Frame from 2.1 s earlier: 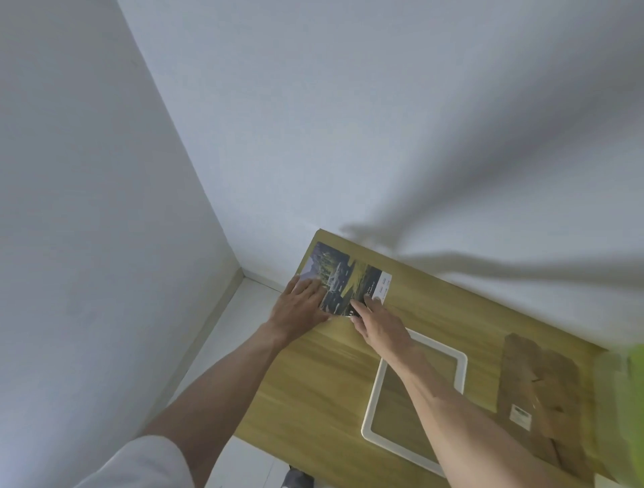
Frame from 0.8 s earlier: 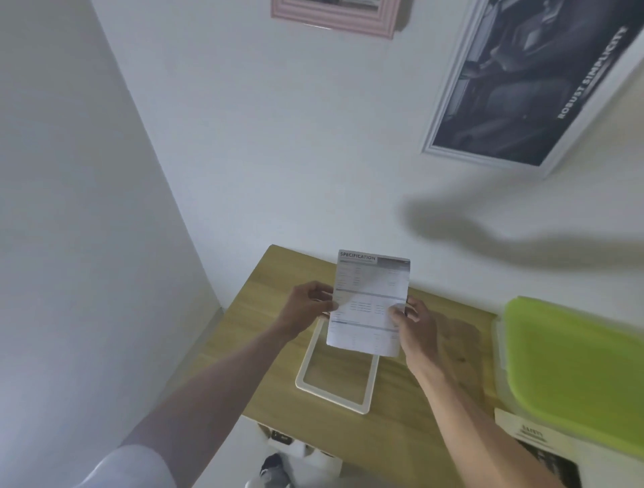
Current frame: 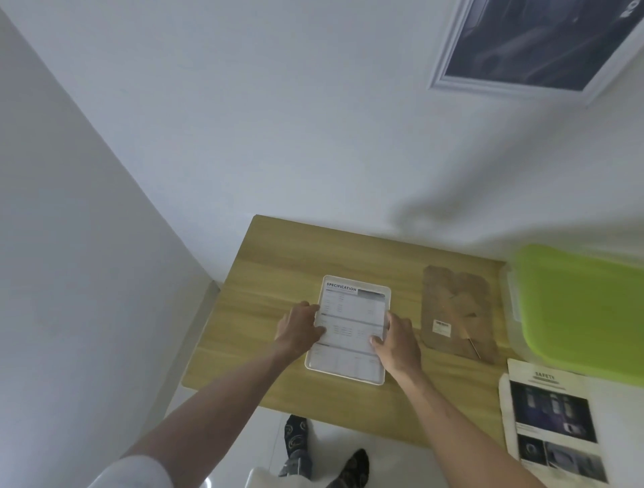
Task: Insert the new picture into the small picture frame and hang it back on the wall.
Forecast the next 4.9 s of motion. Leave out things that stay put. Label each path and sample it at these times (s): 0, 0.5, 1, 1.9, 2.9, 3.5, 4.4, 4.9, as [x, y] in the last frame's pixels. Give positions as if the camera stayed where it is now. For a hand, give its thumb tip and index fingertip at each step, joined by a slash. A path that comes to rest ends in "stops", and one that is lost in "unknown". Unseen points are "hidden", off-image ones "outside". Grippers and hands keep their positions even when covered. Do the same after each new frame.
car picture sheet: [349, 330] [349, 329] [349, 328] [350, 346] [350, 346] hidden hidden hidden
brown frame backing board: [458, 313] [458, 313] [458, 313] [458, 311] [356, 316] [351, 327] [350, 334] [351, 335]
left hand: [322, 327]/[322, 310] [322, 323]/[324, 304] [324, 322]/[324, 302] [441, 315]/[425, 304] [320, 330]/[323, 310] [306, 338]/[321, 330] [312, 346]/[334, 283] [312, 346]/[334, 283]
right hand: [372, 336]/[380, 319] [376, 333]/[384, 312] [374, 332]/[384, 309] [477, 338]/[491, 325] [381, 350]/[394, 330] [376, 362]/[387, 341] [376, 367]/[376, 295] [375, 367]/[374, 296]

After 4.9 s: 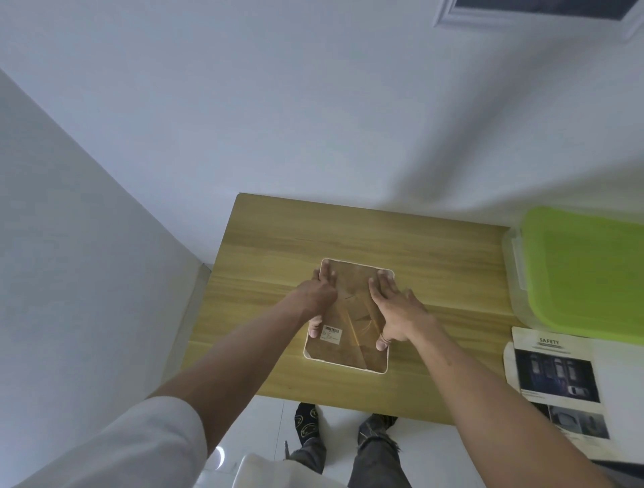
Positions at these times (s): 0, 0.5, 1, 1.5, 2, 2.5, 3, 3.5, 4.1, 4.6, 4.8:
car picture sheet: hidden hidden hidden hidden [629, 268] outside hidden hidden hidden hidden hidden
small white picture frame: [351, 316] [353, 315] [366, 308] [430, 273] [643, 283] outside hidden hidden hidden hidden hidden
brown frame backing board: [351, 316] [353, 317] [367, 311] hidden hidden hidden hidden hidden hidden hidden hidden
left hand: [311, 332]/[331, 264] [325, 328]/[324, 305] [333, 305]/[333, 286] [435, 291]/[450, 262] [638, 229]/[614, 169] outside unknown
right hand: [378, 348]/[373, 275] [384, 333]/[397, 321] [395, 327]/[393, 322] [451, 230]/[447, 245] outside outside unknown

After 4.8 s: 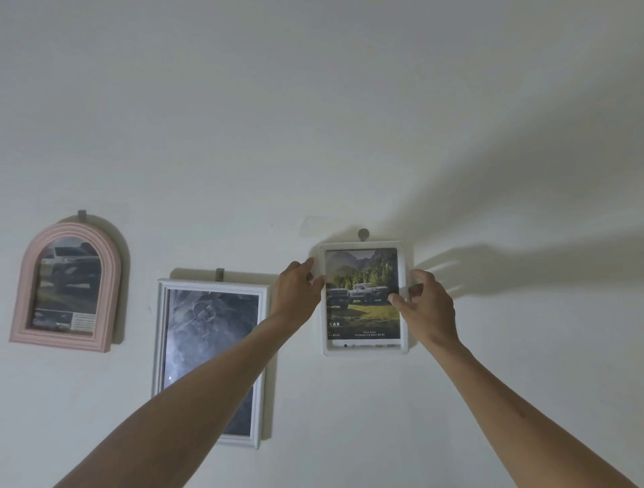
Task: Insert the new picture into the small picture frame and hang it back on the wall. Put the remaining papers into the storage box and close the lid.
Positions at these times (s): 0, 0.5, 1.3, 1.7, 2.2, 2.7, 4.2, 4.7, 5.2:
car picture sheet: [363, 297] [358, 312] [358, 312] hidden hidden hidden hidden hidden hidden
left hand: [322, 276]/[312, 270] [325, 342]/[309, 327] outside outside outside outside outside outside outside
right hand: [390, 295]/[411, 275] [396, 352]/[419, 332] outside outside outside outside outside outside outside

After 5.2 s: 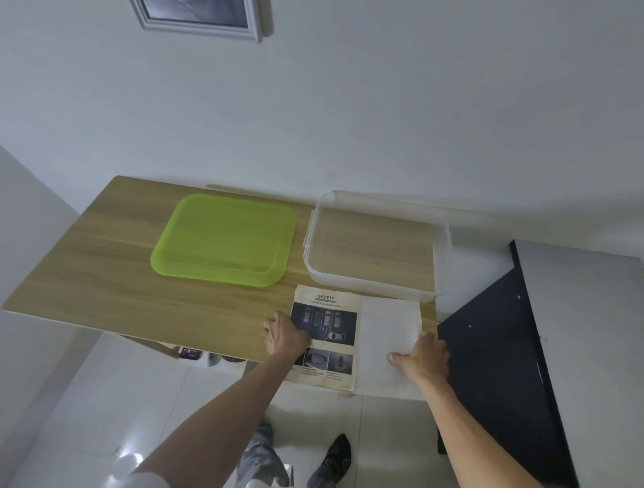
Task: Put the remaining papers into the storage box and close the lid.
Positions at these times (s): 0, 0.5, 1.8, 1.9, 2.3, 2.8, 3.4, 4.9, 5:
green plastic lid: [226, 239] [226, 239] [226, 239] [226, 239] [226, 239] [226, 239] [226, 239] [228, 231] [240, 225]
stack of papers: [358, 341] [355, 343] [377, 252] [382, 244] [380, 250] [378, 256] [377, 255] [370, 256] [370, 256]
left hand: [305, 341]/[286, 324] [296, 346]/[293, 322] [314, 246]/[316, 222] [322, 238]/[324, 216] [329, 239]/[336, 223] [344, 258]/[348, 229] [353, 251]/[346, 235] [176, 231]/[160, 218] [186, 224]/[170, 211]
right hand: [387, 355]/[421, 342] [402, 358]/[419, 340] [428, 269]/[446, 248] [433, 257]/[448, 238] [426, 254]/[432, 237] [400, 257]/[412, 227] [386, 257]/[400, 236] [265, 241]/[293, 227] [277, 237]/[307, 220]

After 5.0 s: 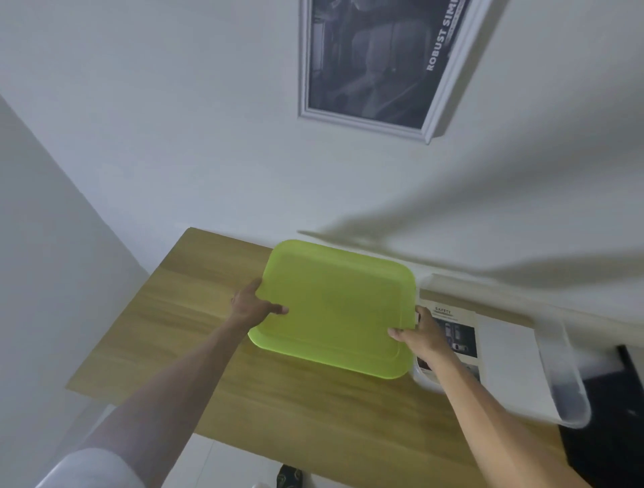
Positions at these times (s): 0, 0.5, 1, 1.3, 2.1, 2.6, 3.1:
green plastic lid: [337, 308] [464, 337] [493, 348] [487, 353] [484, 353] [486, 352] [483, 346]
left hand: [290, 310]/[258, 282] [427, 338]/[381, 298] [469, 354]/[420, 320] [462, 359]/[422, 331] [441, 356]/[417, 335] [473, 341]/[438, 308] [465, 332]/[437, 300]
right hand: [388, 334]/[414, 311] [537, 369]/[549, 348] [575, 380]/[582, 361] [568, 382]/[575, 365] [565, 384]/[575, 359] [532, 359]/[544, 334] [527, 352]/[542, 330]

